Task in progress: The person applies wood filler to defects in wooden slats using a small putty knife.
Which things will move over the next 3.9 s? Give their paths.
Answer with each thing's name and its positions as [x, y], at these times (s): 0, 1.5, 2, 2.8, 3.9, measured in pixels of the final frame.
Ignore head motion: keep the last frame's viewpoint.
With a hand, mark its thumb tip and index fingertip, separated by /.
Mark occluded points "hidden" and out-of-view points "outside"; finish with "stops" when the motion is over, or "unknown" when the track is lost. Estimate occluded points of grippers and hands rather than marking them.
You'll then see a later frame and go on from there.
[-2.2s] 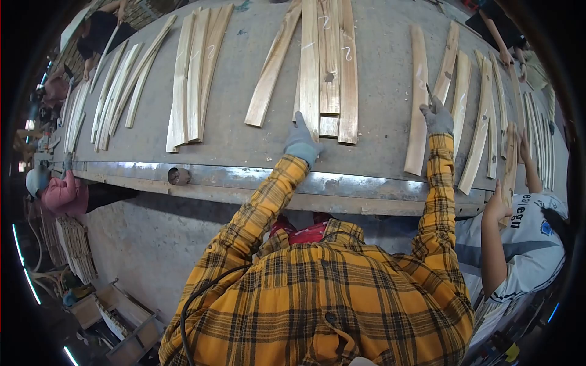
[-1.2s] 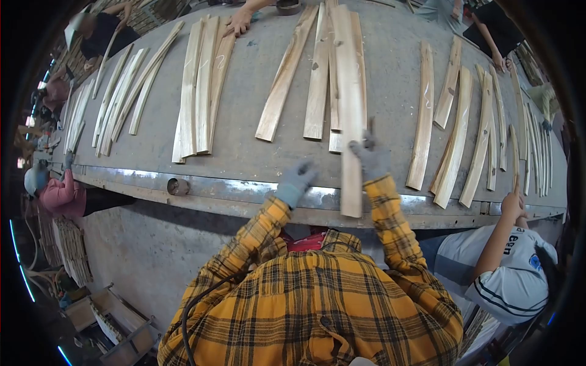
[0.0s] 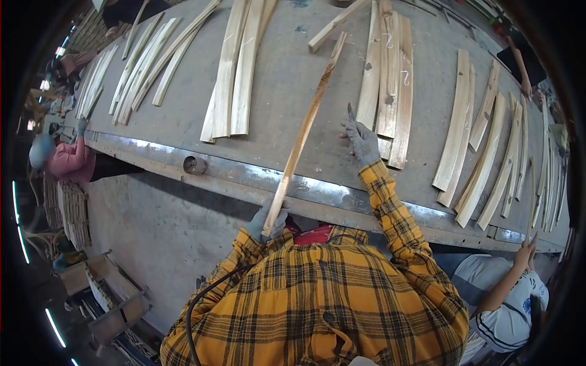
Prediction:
small putty knife: [352, 116] hidden hidden [346, 113] [365, 150]
brown-streaked wooden slat: [304, 133] [470, 143] stops
tan chalk-marked wooden slat: [404, 91] [380, 98] [325, 111] [315, 124] [352, 139]
wooden slat with two dark patches: [389, 73] [368, 66] [317, 75] [287, 84] [292, 94]
pale knotted wooden slat: [385, 148] [359, 137] [312, 111] [293, 99] [298, 111]
wooden slat with dark edge patch: [370, 69] [350, 55] [298, 69] [272, 80] [279, 95]
left hand: [271, 196]/[290, 204] [364, 121]/[353, 90] [305, 141]/[290, 109] [290, 148]/[270, 120] [281, 207]/[291, 179]
right hand: [346, 125]/[342, 125] [376, 99]/[393, 99] [330, 116]/[348, 110] [324, 125]/[328, 122] [358, 156]/[356, 154]

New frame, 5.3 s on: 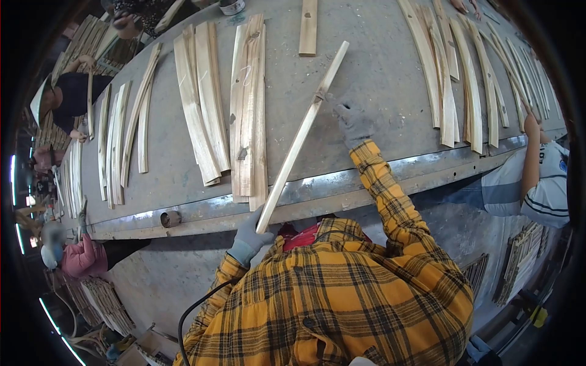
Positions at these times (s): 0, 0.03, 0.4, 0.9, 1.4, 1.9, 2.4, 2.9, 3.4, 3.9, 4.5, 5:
small putty knife: [333, 102] [331, 101] [330, 100] [398, 89] [318, 108] [273, 123] [231, 104] [229, 106] [228, 107] [227, 129] [355, 74] [283, 133]
tan chalk-marked wooden slat: [303, 133] [302, 133] [298, 135] [363, 98] [376, 72] stops
wooden slat with two dark patches: [246, 108] [246, 108] [246, 108] [246, 108] [244, 115] [231, 155] [216, 165] [217, 155] [208, 163] [205, 163] [339, 85] [325, 87]
left hand: [271, 236]/[265, 206] [271, 237]/[265, 206] [268, 239]/[265, 208] [334, 186]/[311, 155] [248, 196]/[235, 175] [240, 227]/[238, 221] [222, 247]/[232, 244] [225, 245]/[227, 235] [213, 248]/[223, 242] [211, 248]/[222, 242] [281, 197]/[267, 166] [275, 203]/[256, 180]
right hand: [341, 113]/[333, 102] [341, 114]/[333, 103] [339, 108]/[339, 99] [370, 102]/[378, 97] [326, 117]/[324, 110] [278, 131]/[276, 127] [246, 108]/[235, 103] [246, 108]/[230, 104] [246, 110]/[230, 106] [241, 135]/[230, 126] [342, 84]/[358, 77] [269, 150]/[274, 152]

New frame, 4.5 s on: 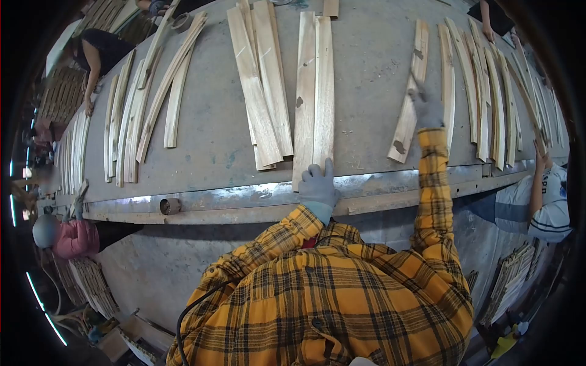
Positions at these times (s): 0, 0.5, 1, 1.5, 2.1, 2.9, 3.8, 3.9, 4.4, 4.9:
small putty knife: [418, 86] [347, 128] [349, 126] [348, 138] [164, 201] [156, 202] [189, 186] [193, 202] [188, 202] [198, 200]
pale knotted wooden slat: [324, 99] [321, 112] [328, 115] [332, 123] [181, 159] [176, 151] [182, 151] [181, 152] [184, 150] [180, 154]
left hand: [333, 192]/[324, 158] [328, 197]/[312, 171] [338, 202]/[323, 176] [340, 205]/[338, 186] [226, 240]/[216, 222] [211, 235]/[204, 215] [207, 225]/[204, 209] [206, 226]/[203, 210] [205, 224]/[197, 207] [196, 228]/[182, 210]
right hand: [407, 93]/[418, 90] [332, 142]/[333, 145] [338, 137]/[334, 137] [339, 150]/[322, 139] [176, 195]/[169, 192] [159, 197]/[161, 194] [210, 193]/[194, 188] [211, 202]/[196, 197] [210, 203]/[194, 199] [208, 194]/[195, 189]

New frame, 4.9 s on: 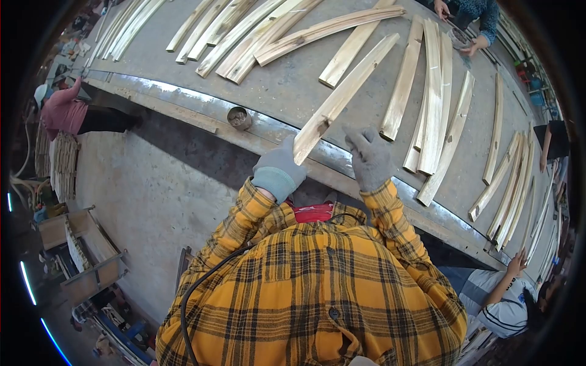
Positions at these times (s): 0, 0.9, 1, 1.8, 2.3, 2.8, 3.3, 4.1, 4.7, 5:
small putty knife: [337, 145] [333, 147] [342, 148] [361, 141] [477, 173] [437, 174] [429, 147] [409, 164] [421, 176] [462, 177]
pale knotted wooden slat: [344, 93] [351, 99] [354, 98] [349, 91] [476, 155] [497, 154] stops
wooden slat with dark edge patch: [452, 139] [452, 139] [452, 139] [452, 139] [452, 139] [452, 139] [432, 147] [425, 141] [438, 150] [455, 153]
left hand: [302, 166]/[292, 139] [293, 167]/[289, 127] [296, 167]/[291, 129] [290, 185]/[290, 158] [418, 216]/[419, 197] [410, 195]/[406, 185] [385, 191]/[385, 174] [362, 180]/[367, 152] [391, 202]/[390, 162] [376, 139]/[370, 101]
right hand: [351, 147]/[345, 135] [354, 158]/[346, 145] [358, 153]/[351, 138] [357, 155]/[355, 143] [461, 172]/[458, 169] [441, 168]/[463, 166] [433, 161]/[436, 150] [414, 171]/[415, 159] [409, 173]/[413, 173] [447, 175]/[449, 167]

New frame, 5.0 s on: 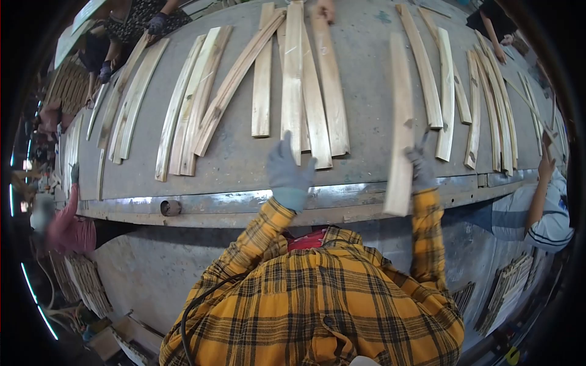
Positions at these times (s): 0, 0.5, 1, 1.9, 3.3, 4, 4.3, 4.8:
small putty knife: [423, 141] [359, 107] [260, 136] [255, 137] [232, 137] [232, 135] [233, 133] [220, 150]
wooden slat with dark edge patch: [402, 124] [427, 59] stops
pale chalk-marked wooden slat: [292, 82] [279, 85] [244, 142] [225, 147] [208, 151] [204, 152] [201, 151] [199, 151]
left hand: [315, 161]/[288, 133] [282, 161]/[262, 136] [241, 224]/[245, 196] [218, 221]/[233, 205] [192, 214]/[222, 199] [186, 214]/[217, 199] [185, 213]/[216, 197] [183, 212]/[213, 197]
right hand: [406, 150]/[405, 139] [372, 121]/[367, 110] [275, 146]/[261, 132] [274, 149]/[260, 137] [254, 149]/[240, 139] [248, 150]/[240, 141] [250, 151]/[239, 137] [238, 157]/[225, 146]

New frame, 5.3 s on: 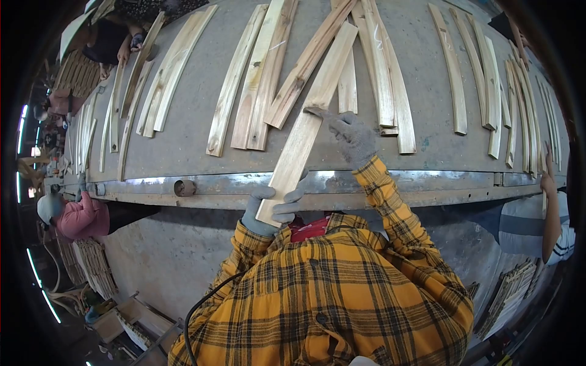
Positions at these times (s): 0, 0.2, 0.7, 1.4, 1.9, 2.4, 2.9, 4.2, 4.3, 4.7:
small putty knife: [318, 113] [320, 110] [319, 108] [315, 124] [332, 152] [463, 108] [420, 119] hidden hidden [408, 129]
pale chalk-marked wooden slat: [307, 122] [304, 122] [294, 122] [284, 128] [299, 114] [442, 80] [449, 72] stops
reddish wooden slat: [308, 60] [308, 60] [308, 60] [308, 60] [308, 60] [320, 46] [308, 69] stops
pale wooden slat: [399, 81] [399, 81] [399, 81] [399, 81] [399, 81] [399, 81] [401, 66] [432, 55] stops
tan knotted wooden slat: hidden hidden hidden [380, 65] [380, 65] [380, 65] [380, 65] [380, 65] [380, 65] [390, 73]
left hand: [272, 192]/[303, 179] [270, 192]/[301, 180] [268, 190]/[298, 178] [282, 198]/[282, 172] [310, 199]/[298, 175] [306, 102]/[293, 80] [311, 121]/[295, 95] [331, 158]/[331, 148] [341, 144]/[339, 129] [362, 108]/[360, 97]
right hand: [336, 131]/[324, 120] [341, 124]/[331, 115] [335, 129]/[322, 115] [336, 142]/[328, 133] [317, 165]/[325, 159] [452, 116]/[458, 109] [407, 140]/[423, 127] [445, 108]/[456, 109] [424, 107]/[441, 101] [399, 141]/[403, 133]

